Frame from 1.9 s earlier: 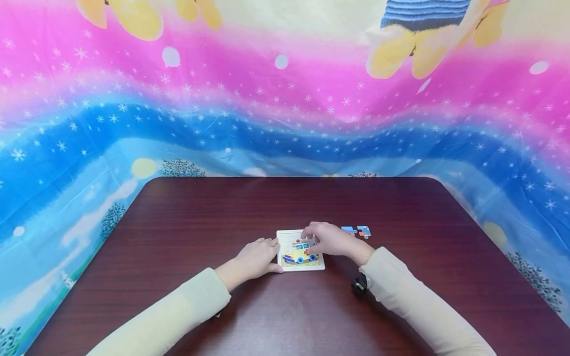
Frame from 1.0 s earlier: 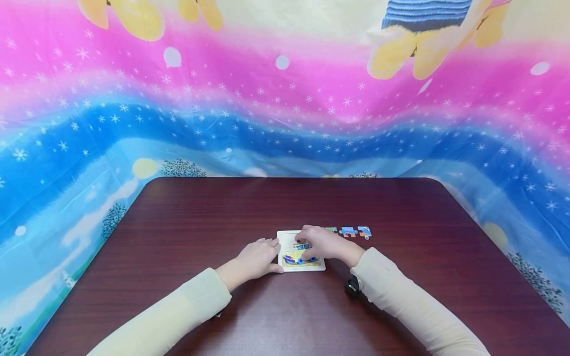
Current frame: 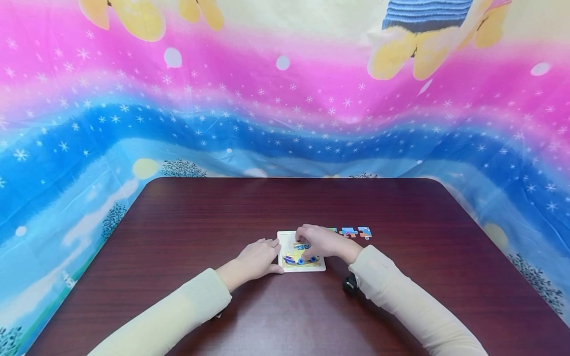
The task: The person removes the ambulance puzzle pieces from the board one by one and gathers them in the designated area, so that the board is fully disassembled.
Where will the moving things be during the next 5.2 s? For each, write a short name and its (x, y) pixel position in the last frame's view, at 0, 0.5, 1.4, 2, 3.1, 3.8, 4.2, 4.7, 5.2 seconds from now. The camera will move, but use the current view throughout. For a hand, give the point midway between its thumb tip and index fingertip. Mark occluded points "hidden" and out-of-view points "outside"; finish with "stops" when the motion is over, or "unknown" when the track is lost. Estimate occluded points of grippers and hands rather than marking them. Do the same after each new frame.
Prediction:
puzzle piece with window and yellow tab: (300, 249) (301, 249) (309, 244) (331, 240) (354, 248) stops
right hand: (301, 252) (301, 251) (311, 244) (334, 240) (359, 247) (358, 247) (352, 243) (335, 243) (322, 247)

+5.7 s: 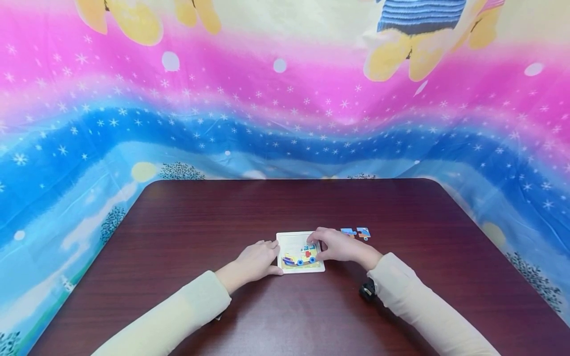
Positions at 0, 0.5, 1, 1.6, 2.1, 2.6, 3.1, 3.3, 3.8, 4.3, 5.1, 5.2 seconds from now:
puzzle piece with red heart: (309, 251) (310, 250) (309, 251) (309, 249) (310, 249) (313, 244) (338, 239) (348, 239) (365, 246) (368, 247) stops
right hand: (314, 253) (313, 254) (312, 254) (312, 253) (313, 252) (318, 245) (344, 238) (354, 238) (371, 245) stops

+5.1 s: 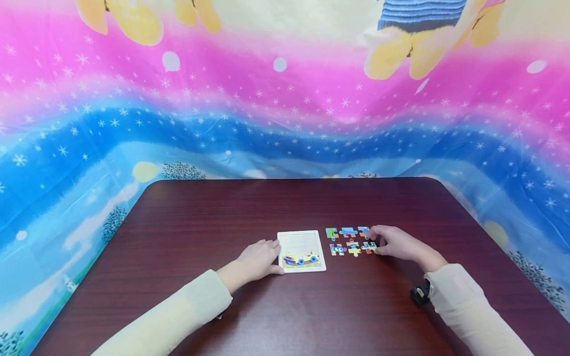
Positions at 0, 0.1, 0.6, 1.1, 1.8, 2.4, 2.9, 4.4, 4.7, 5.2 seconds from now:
corner puzzle piece with purple stripe: (289, 261) (289, 261) (289, 261) (289, 261) (289, 261) (289, 261) (290, 260) (297, 252) (306, 251) (322, 255)
right hand: (374, 245) (372, 244) (352, 239) (329, 240) (304, 253) (294, 260) (294, 263) (300, 255) (309, 254) (325, 257)

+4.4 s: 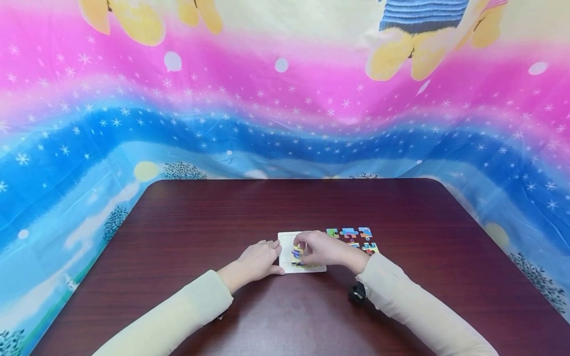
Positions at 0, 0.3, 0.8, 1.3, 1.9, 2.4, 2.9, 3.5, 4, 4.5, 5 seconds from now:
corner puzzle piece with purple stripe: (297, 252) (306, 251) (323, 255) (336, 262) (344, 269) stops
right hand: (301, 256) (310, 254) (326, 258) (340, 265) (349, 272) (349, 271) (339, 262) (320, 256) (310, 259) (306, 264) (305, 264)

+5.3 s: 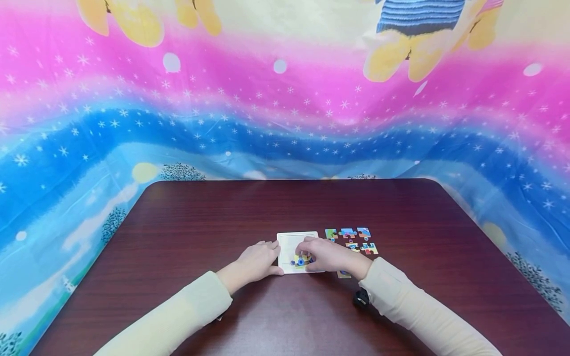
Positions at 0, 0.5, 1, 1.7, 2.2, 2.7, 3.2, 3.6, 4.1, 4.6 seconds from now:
edge puzzle piece with blue wheel: (300, 262) (300, 261) (303, 258) (321, 251) (341, 249) (358, 260) (360, 269) stops
right hand: (304, 265) (305, 264) (306, 259) (326, 252) (348, 252) (363, 262) (365, 271) (365, 272) (365, 270) (350, 262)

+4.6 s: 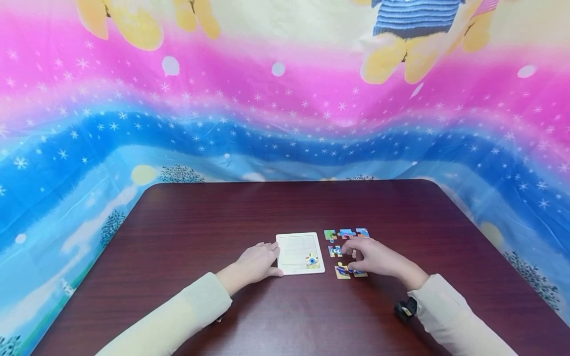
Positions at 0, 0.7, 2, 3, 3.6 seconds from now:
right hand: (349, 263) (321, 263) (315, 265) (322, 258) unknown

